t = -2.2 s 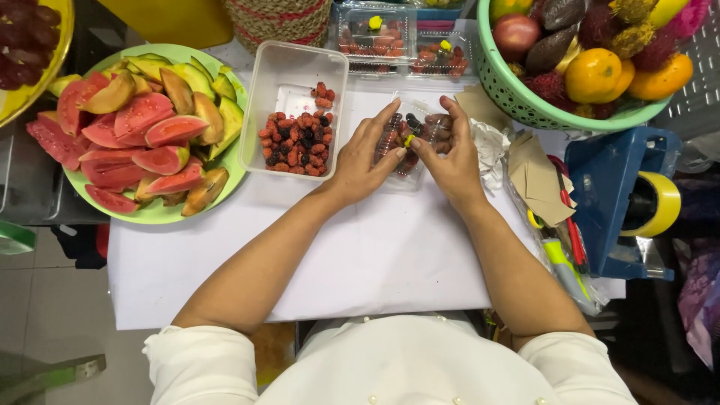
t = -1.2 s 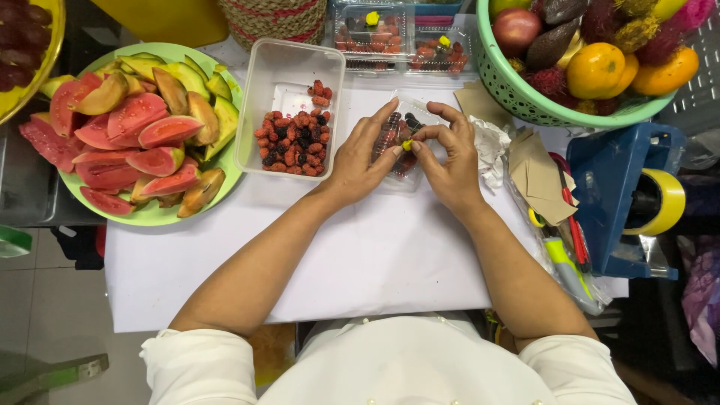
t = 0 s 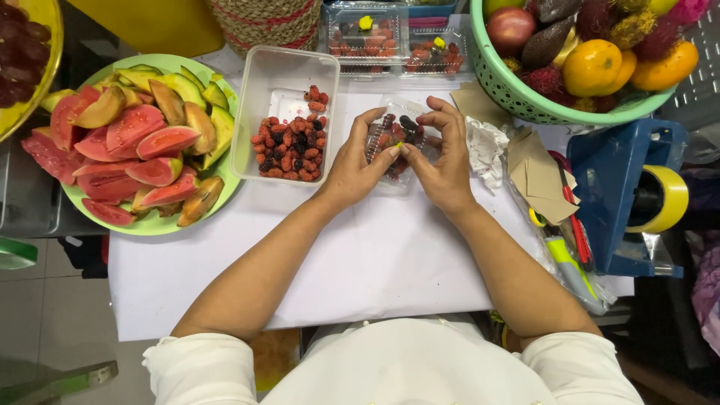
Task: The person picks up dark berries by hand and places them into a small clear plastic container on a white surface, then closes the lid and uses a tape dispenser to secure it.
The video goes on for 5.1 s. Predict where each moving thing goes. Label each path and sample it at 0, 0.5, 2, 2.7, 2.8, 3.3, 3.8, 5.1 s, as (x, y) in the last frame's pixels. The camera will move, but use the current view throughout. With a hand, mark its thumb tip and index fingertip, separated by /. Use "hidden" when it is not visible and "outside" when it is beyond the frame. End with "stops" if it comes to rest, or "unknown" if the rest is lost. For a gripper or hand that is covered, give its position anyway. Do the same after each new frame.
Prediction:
strip of clear tape: hidden hidden hidden hidden (655, 250) (657, 246) (668, 250) (663, 262)
right hand: (402, 145)/(421, 122) (404, 145)/(408, 132) (705, 272)/(697, 269) (680, 266)/(686, 255) (680, 258)/(660, 254) (663, 256)/(669, 255) (690, 255)/(693, 254) (664, 277)/(683, 280)

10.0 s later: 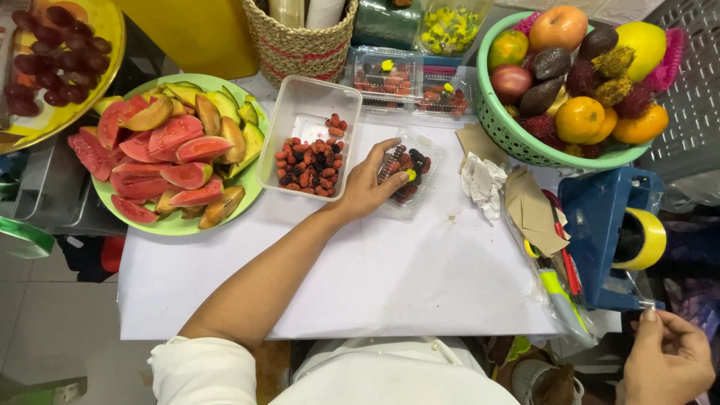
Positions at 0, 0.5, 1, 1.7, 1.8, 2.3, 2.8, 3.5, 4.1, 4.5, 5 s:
small yellow flower decoration: (411, 175) (410, 175) (410, 175) (412, 175) (411, 175) (411, 175) (406, 170) (397, 164) stops
strip of clear tape: (646, 299) (644, 298) (643, 297) (643, 298) (634, 316) (625, 290) (451, 153) (410, 169) (409, 177) (411, 173) (416, 173)
left hand: (407, 176)/(400, 142) (406, 176)/(400, 142) (408, 176)/(401, 142) (408, 177)/(401, 142) (408, 176)/(401, 142) (406, 176)/(400, 142) (403, 172)/(387, 130) (402, 170)/(405, 160) (407, 175)/(402, 176) (409, 179)/(405, 179) (411, 180)/(413, 170)
right hand: (651, 307)/(656, 311) (645, 308)/(638, 313) (642, 313)/(646, 315) (638, 311)/(641, 312) (615, 313)/(611, 318) (626, 296)/(657, 292) (453, 156)/(462, 140) (423, 172)/(426, 149) (416, 176)/(422, 154) (418, 176)/(416, 174) (425, 170)/(424, 171)

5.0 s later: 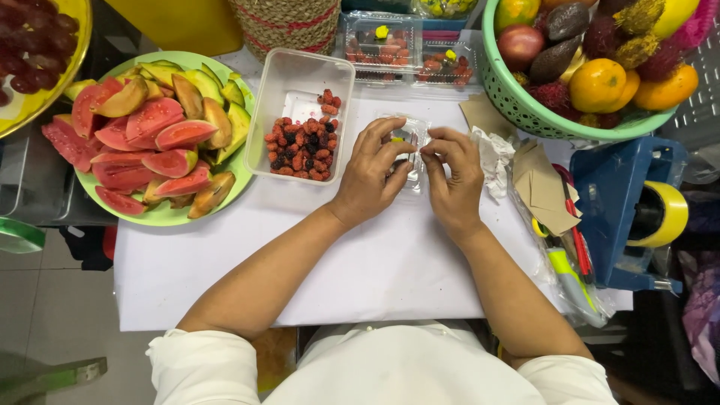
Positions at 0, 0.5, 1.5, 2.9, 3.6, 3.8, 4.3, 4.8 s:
small yellow flower decoration: (397, 141) (398, 143) (399, 148) (406, 145) (408, 146) (407, 147) (404, 146) (412, 149)
strip of clear tape: (416, 153) (426, 149) (424, 153) (427, 150) (431, 148) stops
left hand: (410, 161)/(413, 150) (412, 166)/(420, 136) (409, 165)/(401, 120) (402, 155)/(375, 98) (403, 158)/(376, 98) (402, 158)/(377, 97) (400, 156)/(374, 96) (411, 166)/(372, 101)
right hand: (426, 150)/(424, 151) (442, 142)/(440, 145) (435, 156)/(435, 152) (436, 149)/(442, 144) (440, 150)/(443, 136) (444, 148)/(448, 142) (441, 146)/(443, 147) (442, 144)/(443, 146)

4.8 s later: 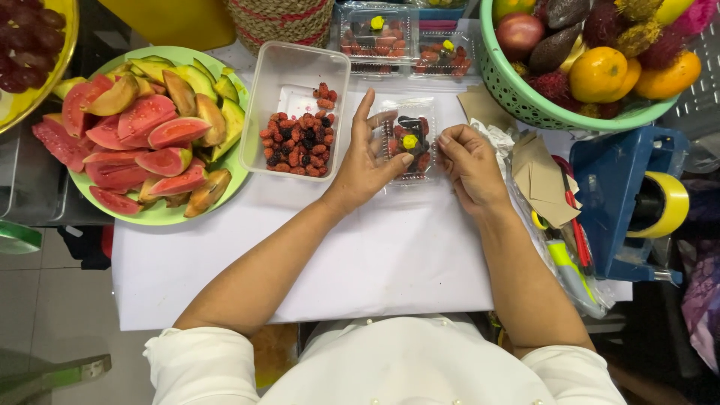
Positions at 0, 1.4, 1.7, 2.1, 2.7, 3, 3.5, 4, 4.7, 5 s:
small clear clamshell of berries: (407, 143) (402, 135) (404, 134) (406, 132) (399, 133) (396, 133) (398, 134) stops
small yellow flower decoration: (409, 142) (401, 134) (404, 136) (405, 132) (399, 134) (397, 134) (399, 135) stops
strip of clear tape: hidden hidden hidden hidden hidden (649, 268) (651, 258) (653, 250) (666, 260) (665, 266)
crumpled white tissue: (499, 144) (481, 148) (482, 144) stops
left hand: (409, 159)/(368, 93) (391, 136)/(383, 113) (393, 135)/(388, 114) (396, 139)/(390, 114) (387, 141)/(370, 136) (385, 141)/(377, 121) (387, 142)/(379, 111) (390, 142)/(381, 110) (392, 141)/(384, 119) (392, 142)/(381, 128)
right hand: (440, 136)/(440, 138) (485, 152)/(484, 139) (488, 143)/(492, 140) (504, 121)/(501, 118) (697, 265)/(699, 266) (665, 274)/(682, 263) (654, 265)/(664, 261) (666, 259)/(673, 262) (686, 272)/(685, 279) (686, 281)/(682, 289)

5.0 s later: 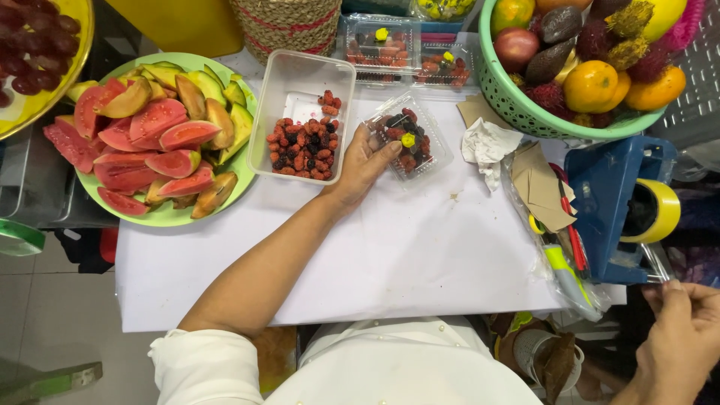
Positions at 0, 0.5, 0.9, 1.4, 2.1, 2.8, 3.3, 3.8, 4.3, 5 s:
small clear clamshell of berries: (406, 139) (407, 140) (407, 140) (407, 140) (405, 140) (406, 140) (406, 141) (406, 141) (406, 145) (396, 128)
small yellow flower decoration: (408, 139) (408, 140) (408, 140) (408, 140) (406, 141) (407, 140) (407, 141) (407, 141) (414, 147) (397, 127)
strip of clear tape: (659, 268) (652, 269) (653, 269) (652, 269) (651, 270) (651, 269) (651, 268) (652, 270) (637, 281) (442, 151)
left hand: (397, 146)/(386, 132) (397, 145)/(388, 130) (398, 147)/(389, 122) (397, 146)/(389, 121) (398, 146)/(389, 124) (396, 146)/(386, 133) (397, 147)/(389, 125) (397, 147)/(385, 134) (408, 155)/(384, 113) (389, 133)/(376, 115)
right hand: (679, 281)/(675, 289) (655, 286)/(652, 294) (655, 296)/(655, 294) (657, 296)/(655, 294) (659, 283)/(661, 293) (665, 290)/(659, 296) (656, 282)/(659, 292) (653, 283)/(663, 294) (662, 274)/(667, 278) (445, 151)/(459, 120)

